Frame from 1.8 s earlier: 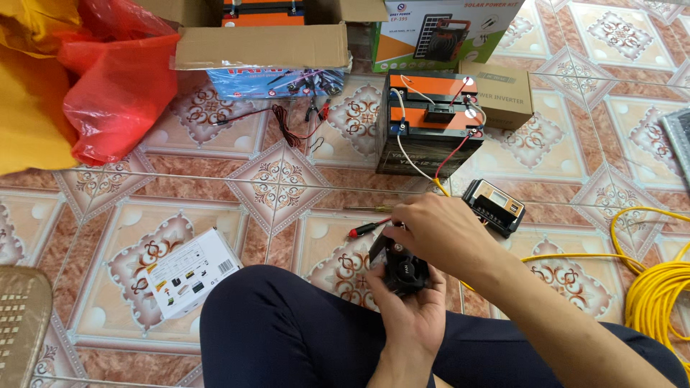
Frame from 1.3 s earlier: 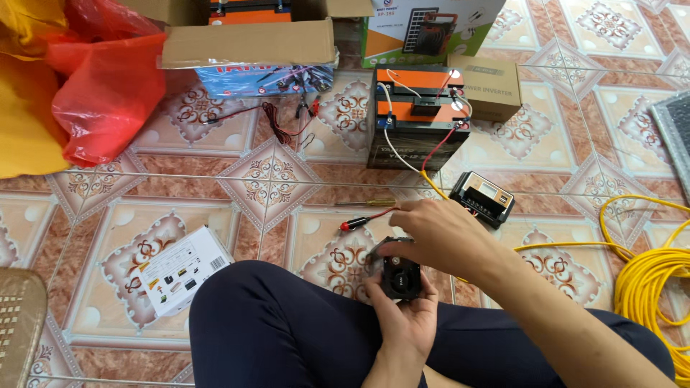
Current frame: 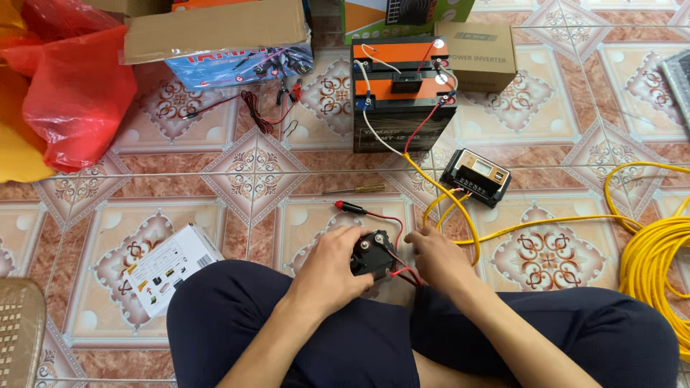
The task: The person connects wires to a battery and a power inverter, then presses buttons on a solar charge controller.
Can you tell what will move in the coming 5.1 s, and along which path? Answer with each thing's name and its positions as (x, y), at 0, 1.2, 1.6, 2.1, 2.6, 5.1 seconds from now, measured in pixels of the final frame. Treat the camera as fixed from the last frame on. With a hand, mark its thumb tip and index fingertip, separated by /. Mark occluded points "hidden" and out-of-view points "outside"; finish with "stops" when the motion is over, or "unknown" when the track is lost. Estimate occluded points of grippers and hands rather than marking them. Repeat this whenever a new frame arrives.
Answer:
black power inverter: (371, 255) (326, 260) (328, 264) (339, 263) (338, 264) (335, 269)
red-black cable with lighter plug: (400, 228) (378, 196) (383, 204) (374, 225) (393, 214) (326, 204)
left hand: (371, 275)/(372, 232) (332, 279)/(347, 229) (330, 296)/(345, 226) (332, 292)/(354, 231) (332, 294)/(353, 227) unknown
right hand: (421, 259)/(409, 243) (393, 223)/(384, 224) (388, 216)/(401, 221) (379, 225)/(394, 224) (387, 211)/(379, 218) (316, 133)/(309, 147)

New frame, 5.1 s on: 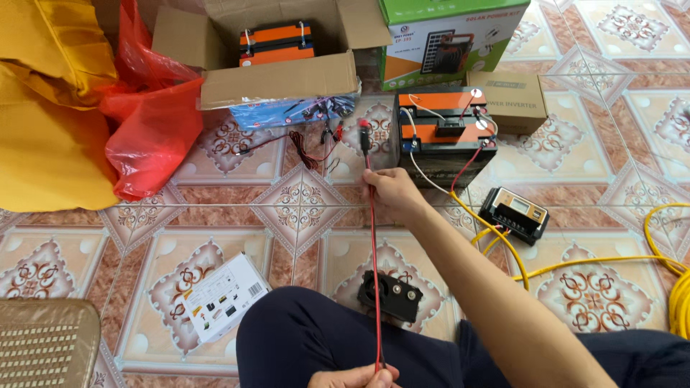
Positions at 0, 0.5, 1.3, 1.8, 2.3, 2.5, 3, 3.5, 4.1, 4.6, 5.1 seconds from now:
red-black cable with lighter plug: (373, 237) (375, 239) (397, 228) (419, 218) (414, 217) (413, 217) (411, 218) (407, 222) (407, 217) (408, 215) (408, 207)
red terminal cap: hidden hidden hidden hidden hidden hidden (453, 289) (420, 290) hidden hidden hidden
right hand: (365, 171)/(358, 184) (369, 167)/(360, 172) (396, 207)/(396, 223) (415, 301)/(413, 264) (414, 293)/(407, 258) (415, 292)/(407, 259) (460, 292)/(444, 275) (418, 297)/(412, 290) (411, 294)/(401, 292) (410, 285)/(404, 296) (403, 287)/(405, 301)

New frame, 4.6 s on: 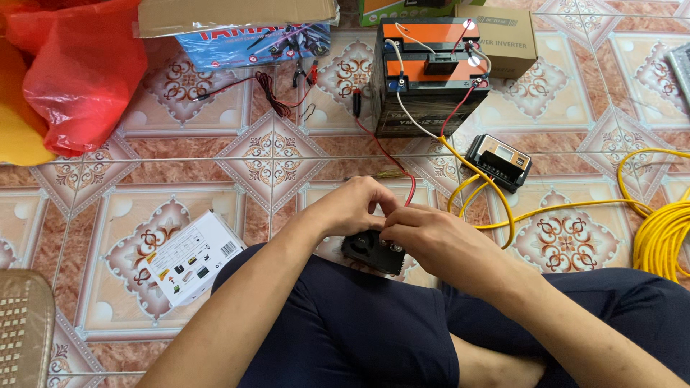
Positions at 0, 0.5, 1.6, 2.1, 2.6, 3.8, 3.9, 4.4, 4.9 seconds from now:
black power inverter: (372, 252) (372, 252) (372, 252) (372, 252) (366, 250) (391, 202) (391, 201) (381, 208) (380, 210)
red-black cable with lighter plug: (397, 162) (395, 153) (388, 157) (390, 158) (389, 164) (389, 135) (389, 135) (381, 128) (381, 129)
black terminal cap: hidden hidden hidden hidden hidden hidden hidden (428, 209) (421, 196)
left hand: (397, 228)/(397, 228) (398, 228)/(399, 224) (396, 229)/(398, 221) (396, 230)/(399, 220) (381, 226)/(393, 216) (408, 224)/(393, 169) (410, 216)/(396, 163) (399, 185)/(396, 174) (404, 186)/(399, 174)
right hand: (399, 236)/(394, 248) (392, 239)/(393, 253) (385, 278)/(392, 237) (392, 271)/(393, 241) (398, 247)/(387, 244) (429, 242)/(429, 228) (433, 241)/(429, 233) (430, 215)/(424, 203) (422, 202)/(418, 189)

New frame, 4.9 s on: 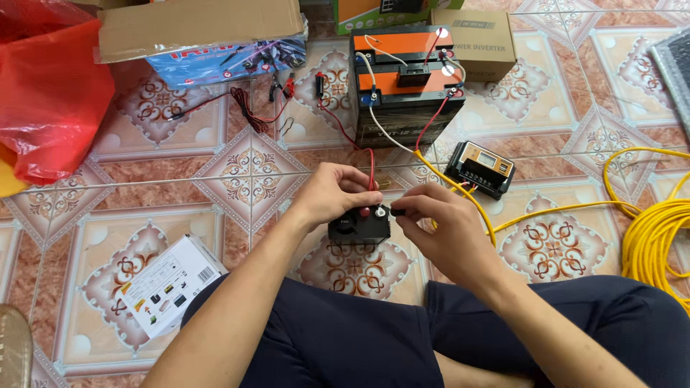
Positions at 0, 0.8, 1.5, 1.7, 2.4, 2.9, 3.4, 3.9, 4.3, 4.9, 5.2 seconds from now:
red-black cable with lighter plug: (355, 144) (349, 149) (349, 150) (349, 149) (347, 150) (345, 142) (341, 151) (350, 149) stops
black terminal cap: (398, 212) hidden hidden hidden (381, 213) (379, 212) (378, 210) (376, 209) (381, 207) (380, 209) (377, 212)
left hand: (382, 202)/(377, 188) (384, 198)/(383, 185) (382, 198)/(384, 181) (383, 196)/(384, 181) (379, 206)/(378, 187) (378, 203)/(375, 184) (378, 195)/(378, 186) (354, 261)/(358, 198) (355, 251)/(360, 223) stops
right hand: (397, 220)/(393, 207) (384, 216)/(380, 217) (383, 217)/(378, 216) (384, 217)/(379, 215) (402, 237)/(385, 225) (383, 216)/(378, 219) (381, 209)/(384, 217) (363, 223)/(378, 196) (382, 253)/(390, 205) (370, 259)/(390, 210) (366, 253)/(385, 212)

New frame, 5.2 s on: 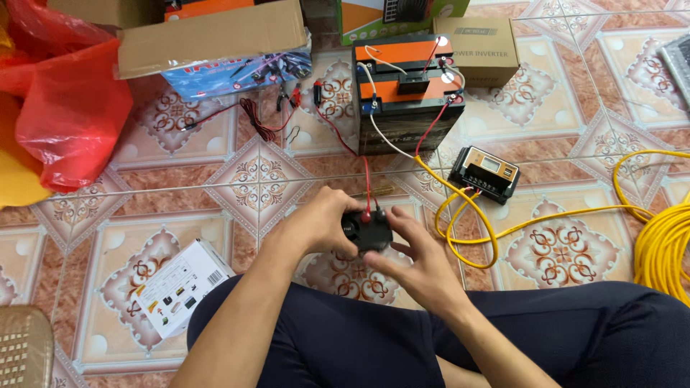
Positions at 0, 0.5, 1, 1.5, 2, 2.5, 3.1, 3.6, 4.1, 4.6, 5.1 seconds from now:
black power inverter: (368, 231) (366, 231) (364, 238) (335, 254) (256, 199) (265, 196) (302, 174) (306, 184) (300, 160) (317, 164) (311, 166)
red-black cable with lighter plug: (351, 151) (351, 151) (351, 151) (351, 151) (351, 151) (280, 122) (305, 15) (306, 49) (295, 38) (301, 36) (294, 43)
black terminal cap: (379, 216) (347, 225) (311, 235) (271, 246) (216, 160) hidden hidden hidden hidden hidden hidden
red terminal cap: (365, 217) (364, 217) (363, 220) (282, 227) (229, 153) hidden hidden hidden hidden hidden hidden
left hand: (354, 253)/(363, 230) (348, 253)/(363, 235) (364, 245)/(356, 226) (294, 273)/(308, 229) (247, 194)/(266, 191) (249, 174)/(258, 188) (289, 152)/(297, 163) (275, 150)/(275, 157) (285, 194)/(270, 146) (295, 187)/(285, 154) (231, 143)/(274, 154)
right hand: (368, 256)/(388, 215) (394, 237)/(368, 212) (372, 238)/(373, 222) (402, 198)/(348, 229) (278, 215)/(293, 204) (333, 188)/(325, 166) (385, 76)/(382, 71) (377, 79)/(386, 82) (371, 85)/(384, 88) (372, 83)/(380, 85) (373, 80)/(375, 81)

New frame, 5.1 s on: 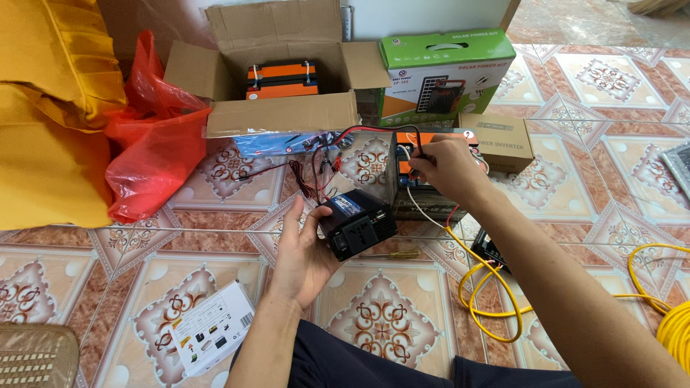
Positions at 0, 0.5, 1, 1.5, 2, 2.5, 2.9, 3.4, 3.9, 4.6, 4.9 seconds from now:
black power inverter: (358, 224) (356, 223) (359, 223) (359, 223) (358, 225) (377, 229) (391, 236) (390, 238) (390, 240) (400, 282) (397, 294)
red-black cable with lighter plug: (354, 127) (352, 133) (350, 134) (350, 134) (362, 132) (399, 149) (407, 155) (405, 158) (409, 157) (483, 227) (501, 259)
left hand: (297, 199)/(328, 211) (301, 194)/(329, 211) (303, 194)/(330, 210) (303, 193)/(331, 210) (317, 206)/(330, 211) (361, 251)/(351, 214) (368, 239)/(366, 219) (350, 212)/(365, 220) (351, 210)/(364, 224) (396, 280)/(397, 252) (393, 293)/(390, 255)
right hand: (412, 160)/(413, 160) (413, 165)/(414, 162) (411, 165)/(412, 162) (412, 164)/(413, 160) (423, 157)/(429, 148) (487, 151)/(485, 149) (487, 158)/(486, 162) (482, 162)/(485, 164) (484, 162)/(485, 158) (582, 215)/(578, 213) (579, 227)/(581, 228)

